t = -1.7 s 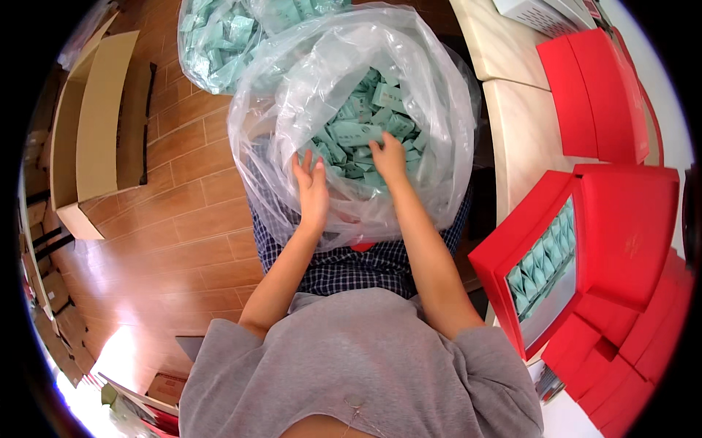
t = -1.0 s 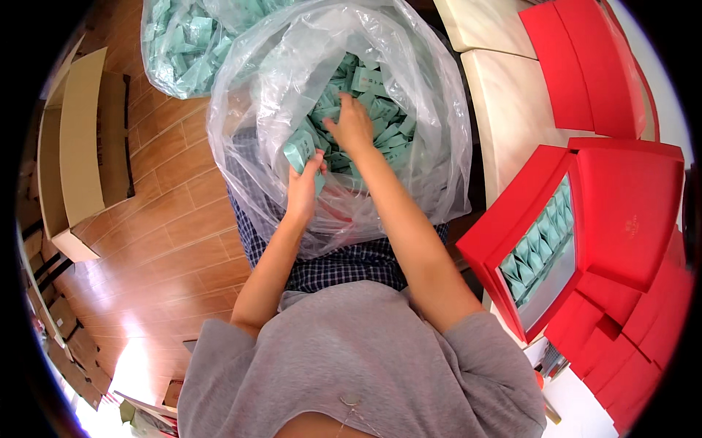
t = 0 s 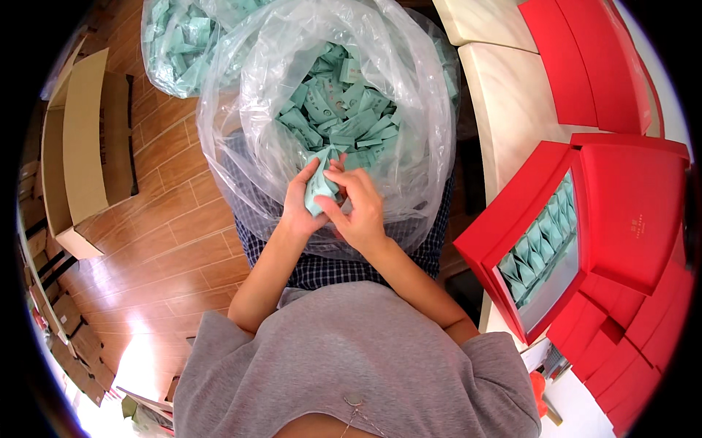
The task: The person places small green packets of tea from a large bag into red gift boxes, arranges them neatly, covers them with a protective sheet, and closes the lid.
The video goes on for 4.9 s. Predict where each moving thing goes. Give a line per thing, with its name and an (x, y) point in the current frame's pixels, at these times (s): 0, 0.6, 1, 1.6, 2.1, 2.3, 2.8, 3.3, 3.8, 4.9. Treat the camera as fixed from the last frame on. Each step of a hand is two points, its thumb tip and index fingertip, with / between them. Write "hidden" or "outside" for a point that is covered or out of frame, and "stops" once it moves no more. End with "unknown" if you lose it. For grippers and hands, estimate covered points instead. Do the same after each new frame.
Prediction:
bunch of green tea packets: (321, 184) (327, 189) (304, 193) (311, 153) (305, 165) (309, 163) (371, 192) (573, 285) (564, 261) hidden
left hand: (316, 159)/(342, 156) (326, 166)/(361, 166) (294, 168)/(319, 169) (327, 154)/(305, 134) (311, 152)/(302, 145) (311, 154)/(311, 147) (378, 240)/(369, 162) (467, 283)/(482, 218) (429, 237)/(439, 204) (313, 134)/(301, 115)
right hand: (317, 200)/(330, 176) (314, 225)/(328, 213) (350, 135)/(355, 128) (347, 167)/(346, 159) (338, 148)/(354, 131) (357, 150)/(372, 140) (399, 204)/(391, 167) (560, 297)/(575, 294) (549, 277)/(584, 267) (422, 21)/(438, 16)

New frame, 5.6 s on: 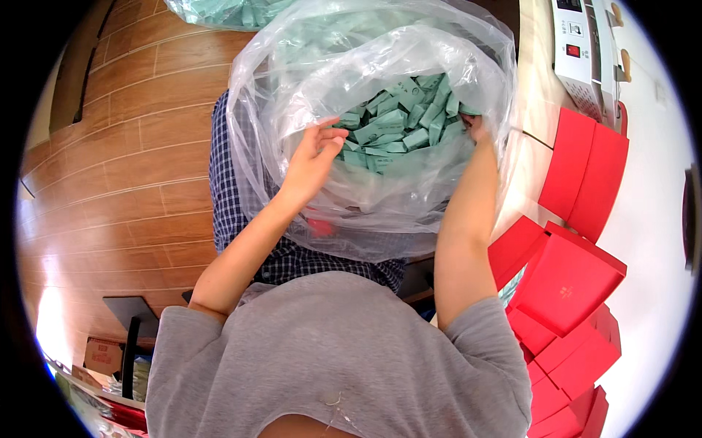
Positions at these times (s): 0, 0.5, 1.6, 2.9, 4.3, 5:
bunch of green tea packets: hidden hidden (350, 152) (342, 190) (328, 173) (321, 154)
left hand: (339, 140)/(335, 119) (335, 124)/(329, 105) (366, 179)/(353, 129) (344, 171)/(348, 190) (335, 151)/(343, 149) (353, 169)/(320, 117)
right hand: (480, 91)/(484, 97) (398, 91)/(406, 89) (375, 150)/(382, 133) (371, 197)/(384, 160) (395, 170)/(401, 167) (403, 139)/(412, 124)

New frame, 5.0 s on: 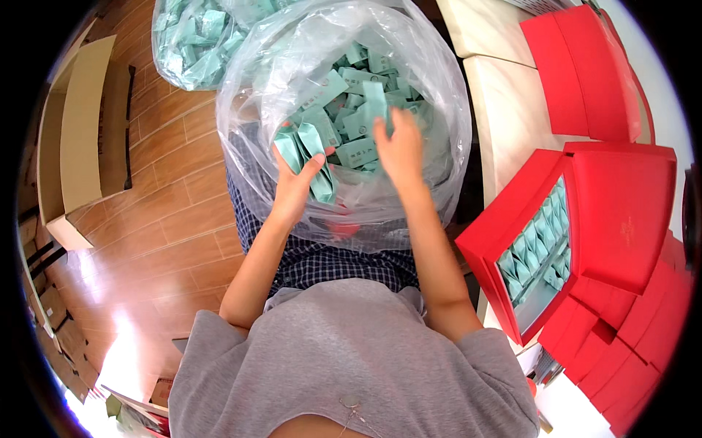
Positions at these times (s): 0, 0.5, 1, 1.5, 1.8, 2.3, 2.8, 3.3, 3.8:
bunch of green tea packets: (306, 157) (368, 200) (546, 302) (539, 279) (548, 287) stops
bunch of green tea packets: hidden hidden hidden hidden hidden (398, 124) (387, 148) (333, 167) (340, 171)
left hand: (324, 155)/(294, 127) (388, 243)/(353, 147) (492, 331)/(525, 292) (478, 286)/(488, 274) (432, 219)/(440, 213) (355, 222)/(365, 210) (356, 167)/(358, 157) (336, 156)/(346, 140) (321, 146)/(339, 148)
right hand: (377, 122)/(383, 107) (411, 217)/(410, 168) (536, 314)/(559, 303) (519, 295)/(567, 273) (541, 306)/(583, 298) (384, 140)/(393, 118) (401, 155)/(396, 151) (401, 125)/(412, 108) (375, 145)/(377, 131)

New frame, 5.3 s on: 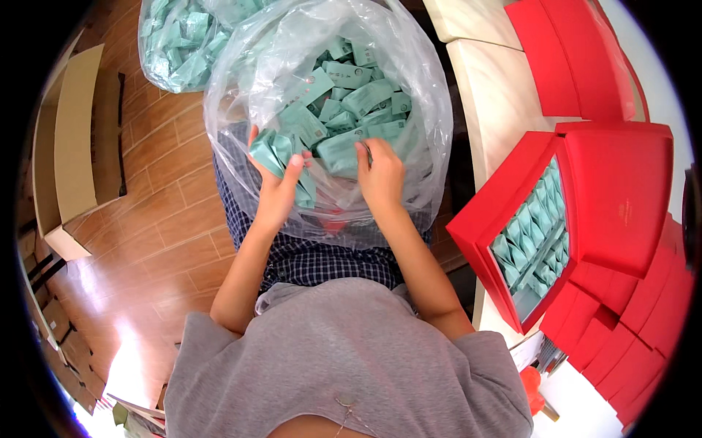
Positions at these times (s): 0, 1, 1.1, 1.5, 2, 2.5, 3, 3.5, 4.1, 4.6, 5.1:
bunch of green tea packets: (283, 160) (432, 259) (477, 316) (534, 302) (529, 298) stops
bunch of green tea packets: hidden hidden hidden hidden hidden hidden hidden (322, 180) (285, 145) (277, 165) (285, 172)
left hand: (295, 154)/(271, 130) (432, 323)/(435, 197) (448, 367)/(515, 274) (470, 314)/(500, 278) (451, 270)/(467, 254) (336, 181)/(340, 166) (291, 159)/(287, 143) (272, 128)/(308, 134) (260, 128)/(297, 137) (225, 124)/(256, 142) (232, 139)/(267, 151)
right hand: (357, 145)/(365, 143) (431, 274)/(419, 236) (472, 330)/(465, 286) (527, 305)/(543, 301) (541, 299)/(559, 292) (386, 227)/(392, 217) (358, 143)/(354, 137) (349, 146)/(340, 146) (311, 184)/(318, 173) (309, 191)/(316, 188) (314, 183)/(325, 190)

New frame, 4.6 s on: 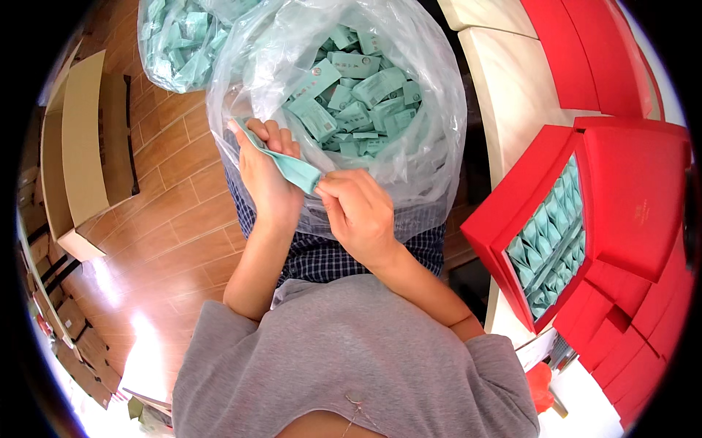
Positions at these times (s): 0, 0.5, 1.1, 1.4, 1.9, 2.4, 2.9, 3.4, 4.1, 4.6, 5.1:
bunch of green tea packets: (541, 300) (541, 300) (541, 300) (541, 300) (541, 300) (541, 300) (541, 300) (550, 281) stops
bunch of green tea packets: (285, 163) (294, 169) (356, 143) (297, 159) (318, 169) (427, 264) (561, 330) (536, 303) (534, 297) stops
left hand: (231, 123)/(264, 140) (237, 139)/(275, 149) (331, 153)/(314, 121) (297, 156)/(302, 138) (292, 162)/(315, 164) (390, 266)/(459, 216) (537, 299)/(574, 289) (534, 259)/(555, 274) (505, 299)/(528, 296) (525, 299)/(537, 294) (539, 264)/(549, 263)
right hand: (320, 189)/(326, 187) (325, 180)/(336, 187) (368, 142)/(378, 156) (330, 116)/(336, 115) (355, 154)/(343, 128) (418, 279)/(472, 244) (553, 349)/(566, 353) (536, 324)/(550, 315) (529, 323)/(541, 315) (531, 318)/(548, 306) (535, 300)/(550, 286)

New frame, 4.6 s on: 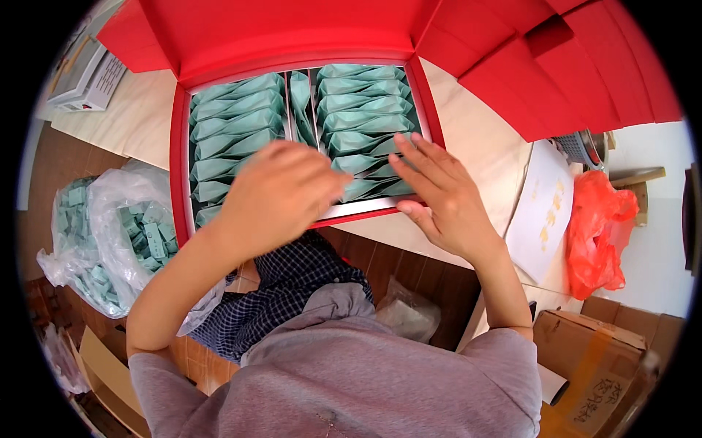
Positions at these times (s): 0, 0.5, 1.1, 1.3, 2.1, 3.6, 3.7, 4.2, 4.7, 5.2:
translucent sheet with gold lettering: (544, 210) (544, 210) (544, 210) (544, 210) (544, 210) (540, 214) (537, 212) (551, 220) (592, 284) (432, 174)
left hand: (335, 209)/(346, 186) (323, 159)/(321, 147) (369, 163)/(393, 110) (375, 172)/(388, 120) (372, 147)/(393, 106) unknown
right hand: (400, 203)/(402, 166) (383, 182)/(382, 146) (415, 136)/(405, 125) (427, 136)/(419, 125) (415, 116)/(420, 99) (542, 241)/(545, 261) (540, 242)/(543, 264) (579, 258)/(580, 263) (620, 382)/(624, 372) (654, 106)/(649, 103)

